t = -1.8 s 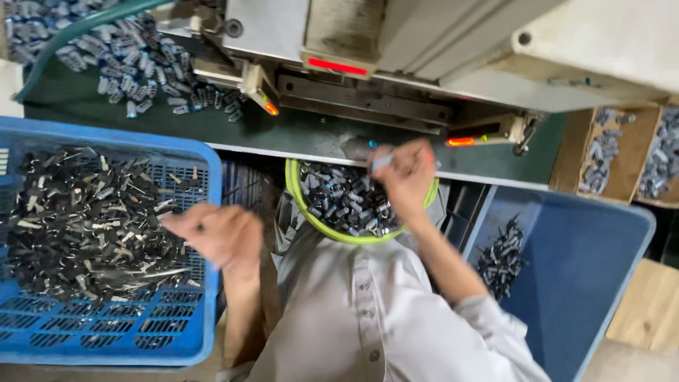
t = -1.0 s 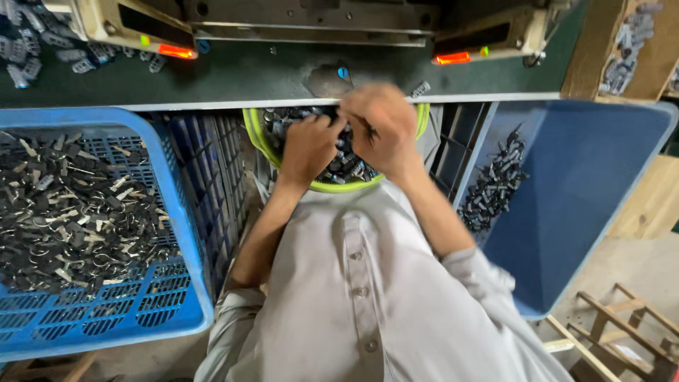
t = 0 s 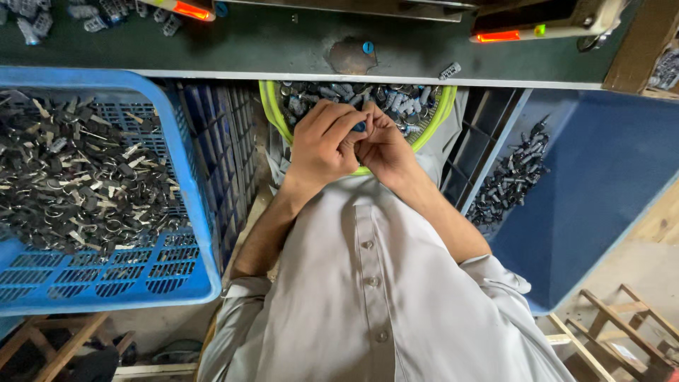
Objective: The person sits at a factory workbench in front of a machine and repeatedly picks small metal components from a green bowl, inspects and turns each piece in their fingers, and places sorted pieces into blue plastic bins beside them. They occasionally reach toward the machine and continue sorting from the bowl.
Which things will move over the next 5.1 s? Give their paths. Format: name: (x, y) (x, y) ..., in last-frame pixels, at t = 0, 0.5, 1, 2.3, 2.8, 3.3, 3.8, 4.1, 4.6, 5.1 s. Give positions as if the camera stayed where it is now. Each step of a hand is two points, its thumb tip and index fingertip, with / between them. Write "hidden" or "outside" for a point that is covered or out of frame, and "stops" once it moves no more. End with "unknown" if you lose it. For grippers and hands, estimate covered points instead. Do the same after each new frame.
blue-tipped lock cylinder: (360, 126) (363, 139) (370, 139) (392, 131) (400, 121) hidden hidden hidden hidden hidden
blue-tipped lock cylinder: hidden hidden hidden hidden hidden (320, 127) (362, 112) (366, 116) (363, 118) (360, 119)
left hand: (355, 130)/(362, 116) (357, 139)/(357, 133) (372, 135)/(368, 129) (351, 142)/(359, 125) (346, 160)/(360, 136) (332, 129)/(331, 119) (365, 122)/(363, 99) (364, 120)/(361, 105) (354, 120)/(350, 123) (351, 126)/(342, 130)
right hand: (358, 132)/(365, 112) (361, 144)/(368, 124) (371, 145)/(373, 124) (401, 119)/(391, 120) (409, 101)/(398, 100) outside (367, 110)/(365, 98) (381, 106)/(380, 110) (370, 106)/(374, 111) (361, 114)/(375, 101)

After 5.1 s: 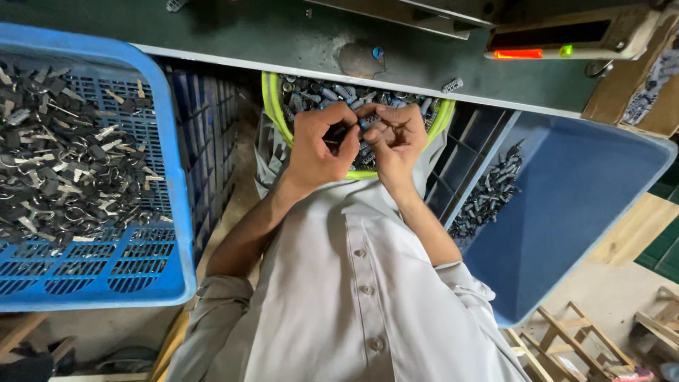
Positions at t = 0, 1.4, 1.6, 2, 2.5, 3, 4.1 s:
blue-tipped lock cylinder: hidden hidden hidden (348, 126) (363, 106) outside hidden
left hand: (358, 130)/(348, 132) (346, 140)/(342, 148) (352, 139)/(347, 147) (348, 125)/(340, 113) (317, 141)/(316, 136) (367, 155)/(374, 137) (319, 110)/(316, 104)

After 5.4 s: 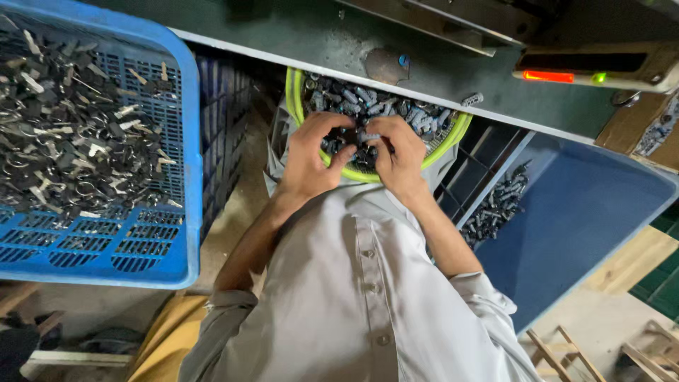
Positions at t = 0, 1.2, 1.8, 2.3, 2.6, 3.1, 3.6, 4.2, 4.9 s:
blue-tipped lock cylinder: (368, 137) outside hidden hidden hidden hidden hidden hidden hidden
blue-tipped lock cylinder: hidden hidden (359, 129) (379, 113) hidden hidden hidden hidden hidden
blue-tipped lock cylinder: hidden hidden hidden hidden hidden hidden (339, 132) (340, 137) (377, 129)
left hand: (348, 148)/(344, 127) (304, 132)/(324, 140) (342, 135)/(339, 112) (253, 195)/(254, 179) (343, 138)/(343, 124) (363, 134)/(371, 121) (333, 136)/(339, 119) (313, 129)/(316, 109) (348, 151)/(364, 146)
right hand: (376, 139)/(372, 130) outside (367, 130)/(370, 118) (375, 116)/(396, 105) outside (427, 4)/outside (362, 136)/(364, 128) (345, 136)/(352, 126) (382, 125)/(394, 122)

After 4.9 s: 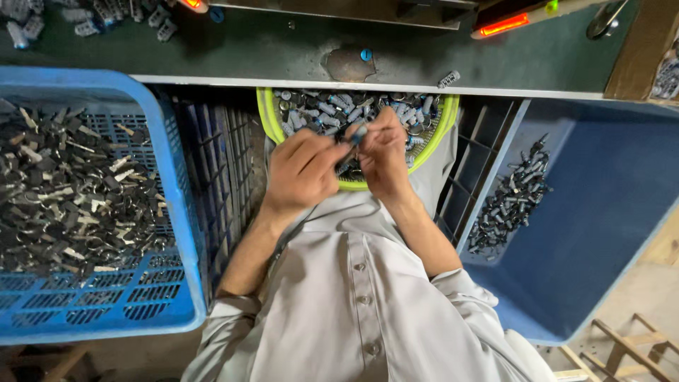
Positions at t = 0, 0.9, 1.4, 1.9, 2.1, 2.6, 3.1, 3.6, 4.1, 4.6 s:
blue-tipped lock cylinder: hidden (352, 149) (355, 142) (367, 127) (367, 117) (350, 162) (353, 145) (354, 157) (336, 135) hidden
black-headed key: hidden hidden (333, 143) (334, 149) (316, 135) (317, 153) (325, 153) (321, 150) hidden hidden
left hand: (326, 161)/(338, 152) (338, 156)/(335, 150) (341, 144)/(333, 138) (330, 151)/(325, 144) (321, 139)/(311, 127) (343, 158)/(341, 151) (352, 155)/(352, 132) (354, 159)/(346, 143) (313, 129)/(305, 124) (289, 121)/(300, 126)

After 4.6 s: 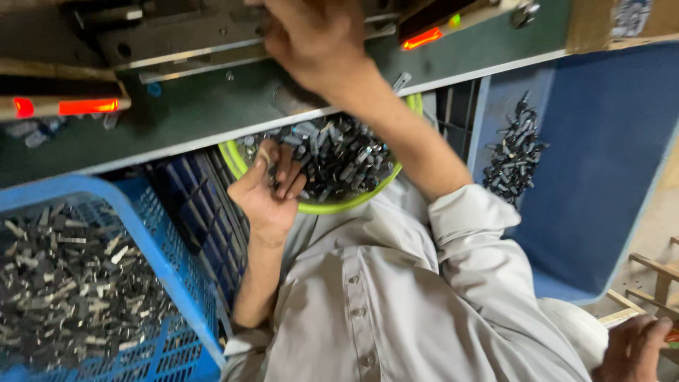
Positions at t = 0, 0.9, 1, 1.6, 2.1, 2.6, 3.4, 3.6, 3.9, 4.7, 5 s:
blue-tipped lock cylinder: hidden (293, 155) (296, 146) (297, 145) outside hidden hidden hidden hidden hidden hidden
blue-tipped lock cylinder: hidden hidden hidden hidden hidden hidden hidden (361, 166) (353, 164) (265, 3) outside
left hand: (255, 162)/(269, 162) (279, 164)/(269, 157) (292, 158)/(280, 144) (287, 169)/(281, 164) (189, 210)/(179, 199) (256, 182)/(262, 173) (337, 181)/(332, 164) (352, 174)/(343, 160) (333, 183)/(334, 167) (256, 186)/(277, 182) (272, 167)/(280, 169)
right hand: (278, 13)/outside (302, 154)/(292, 140) (310, 142)/(306, 139) (305, 146)/(309, 132) outside (340, 78)/(311, 70) (401, 151)/(397, 158) (379, 157)/(389, 154) (354, 166)/(371, 148) (290, 3)/outside outside

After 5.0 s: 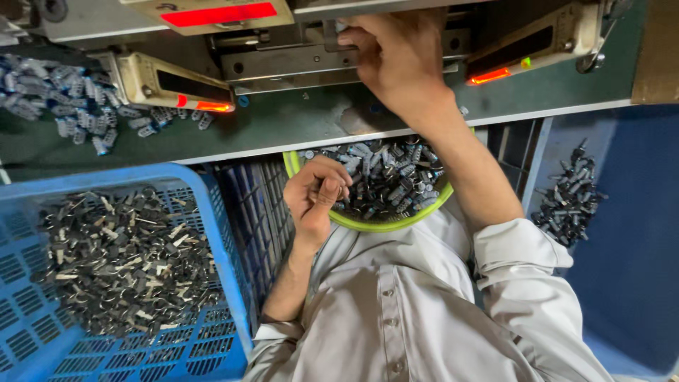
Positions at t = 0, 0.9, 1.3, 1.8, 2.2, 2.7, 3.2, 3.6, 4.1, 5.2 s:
yellow snack packet: hidden hidden hidden hidden hidden outside outside outside (609, 343) (610, 294)
blue-tipped lock cylinder: (342, 193) (360, 170) (346, 177) hidden hidden hidden hidden hidden hidden hidden
left hand: (332, 181)/(337, 184) (342, 183)/(337, 173) (330, 196)/(332, 186) (339, 220)/(340, 205) (346, 189)/(342, 181) (365, 179)/(361, 173) (455, 135)/(464, 111) (356, 120)/(371, 102) (461, 190)/(488, 181) (626, 280)/(634, 270)
right hand: (366, 39)/(347, 24) (363, 171)/(369, 159) (341, 176)/(356, 159) (361, 49)/(347, 37) unknown

